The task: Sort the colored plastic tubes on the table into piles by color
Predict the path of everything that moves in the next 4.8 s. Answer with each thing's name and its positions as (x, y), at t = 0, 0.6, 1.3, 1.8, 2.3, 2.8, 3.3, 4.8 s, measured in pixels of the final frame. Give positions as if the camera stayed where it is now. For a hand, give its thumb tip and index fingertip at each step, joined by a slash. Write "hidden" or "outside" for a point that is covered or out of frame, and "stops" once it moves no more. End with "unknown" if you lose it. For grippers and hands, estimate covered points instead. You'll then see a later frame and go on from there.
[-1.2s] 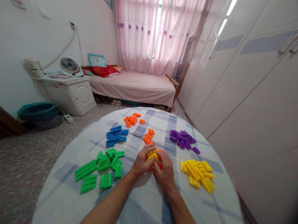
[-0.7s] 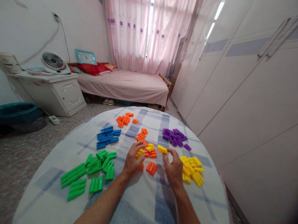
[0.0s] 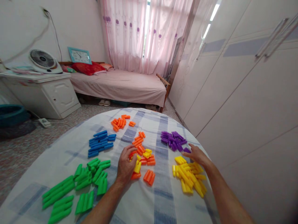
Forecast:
pile of purple tubes: (174, 141) (163, 133) (159, 132) stops
short yellow tube piece: (147, 153) (147, 153) (147, 153) (179, 156) (175, 154) stops
small bunch of orange tubes: (139, 139) (139, 139) (139, 139) (139, 139) (139, 139) (139, 139) (140, 136) (128, 126)
left hand: (135, 154)/(138, 150) (134, 153)/(137, 149) (130, 152)/(134, 148) (131, 153)/(135, 149) (130, 153)/(135, 148) (134, 155)/(138, 149) (142, 141)/(138, 137) (137, 139)/(142, 135)
right hand: (183, 152)/(188, 144) (165, 139)/(169, 131) (147, 157)/(147, 149) (179, 157)/(180, 152) (155, 168)/(154, 158) (159, 157)/(157, 153) (156, 159)/(156, 154) (157, 159)/(156, 154)

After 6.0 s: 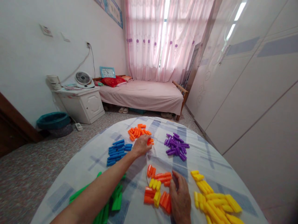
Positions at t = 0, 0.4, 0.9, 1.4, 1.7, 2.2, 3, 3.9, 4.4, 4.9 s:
orange tube piece: (150, 142) (143, 140) hidden hidden hidden hidden hidden hidden hidden hidden
orange triple tube piece: (151, 171) (151, 171) (148, 149) (143, 140) (143, 140) (143, 140) hidden hidden hidden hidden
orange double tube piece: (163, 176) (163, 176) (163, 176) (163, 176) (165, 177) (150, 153) (143, 141) hidden hidden hidden
short orange tube piece: (167, 182) (167, 182) (167, 182) (167, 182) (167, 182) (167, 182) (171, 179) (143, 140) hidden hidden
orange tube block: (149, 196) (149, 196) (149, 196) (149, 196) (149, 196) (149, 196) (149, 196) (150, 195) (139, 145) (137, 142)
left hand: (151, 145)/(151, 140) (152, 158)/(155, 152) (147, 153)/(150, 148) (153, 151)/(155, 146) (165, 185)/(165, 176) (151, 155)/(152, 151) (172, 186)/(170, 176) (150, 205)/(153, 193) (138, 150)/(142, 143) (164, 199)/(166, 185)
right hand: (173, 180)/(172, 173) (173, 181)/(172, 173) (173, 181)/(172, 173) (173, 180)/(172, 173) (176, 178)/(173, 172) (176, 178)/(173, 173) (178, 179)/(174, 172) (177, 178)/(173, 172) (175, 178)/(173, 172) (181, 179)/(175, 172)

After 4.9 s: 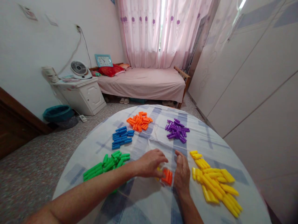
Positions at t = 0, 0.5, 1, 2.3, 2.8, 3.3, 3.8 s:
yellow triple tube piece: (155, 161) (155, 161) (155, 161) (154, 163) (187, 158) stops
orange triple tube block: (167, 177) (149, 134) (143, 126) hidden hidden hidden hidden
left hand: (165, 173)/(167, 163) (149, 137)/(152, 130) (149, 152)/(153, 143) (149, 158)/(153, 156) stops
right hand: (180, 158)/(175, 152) (179, 157)/(175, 152) (162, 162)/(164, 155) (158, 166)/(157, 154) (185, 159)/(186, 152) (255, 183)/(248, 181) (242, 176)/(237, 176)

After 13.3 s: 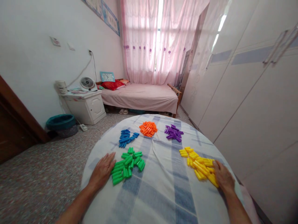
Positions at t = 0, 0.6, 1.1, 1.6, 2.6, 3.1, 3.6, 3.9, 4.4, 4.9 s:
pile of purple tubes: (174, 133) (174, 133) (174, 133) (174, 133) (174, 133) (174, 133) (166, 133) (165, 139) (168, 145) (162, 143)
pile of green tubes: (128, 166) (128, 166) (128, 166) (132, 165) (151, 156) (149, 148) (147, 141) (148, 145) (148, 145) (143, 145)
pile of yellow tubes: (201, 166) (201, 166) (201, 166) (189, 162) (167, 155) (160, 137) stops
left hand: (114, 162)/(115, 155) (106, 172)/(109, 163) (105, 171)/(107, 161) (127, 159)/(130, 153) (139, 138)/(143, 138) unknown
right hand: (216, 162)/(216, 161) (164, 158)/(163, 150) (169, 158)/(169, 149) unknown

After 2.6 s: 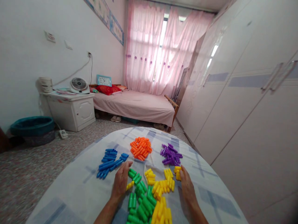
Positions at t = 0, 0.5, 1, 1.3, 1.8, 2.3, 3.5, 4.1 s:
pile of purple tubes: (171, 155) (171, 155) (162, 156) (162, 169) (164, 175) (157, 174) hidden hidden
pile of green tubes: (141, 200) (139, 186) (137, 174) (138, 181) (138, 183) (131, 183) stops
pile of yellow tubes: (163, 194) (156, 168) stops
pile of orange tubes: (141, 148) (141, 148) (141, 148) (141, 148) (141, 148) (140, 148) (145, 172) (149, 177)
right hand: (181, 172)/(179, 167) (181, 148)/(178, 145) (166, 148)/(163, 148) (160, 162)/(155, 161) (169, 159)/(165, 159) (145, 140)/(145, 136) (150, 171)/(144, 162) (152, 162)/(149, 162)

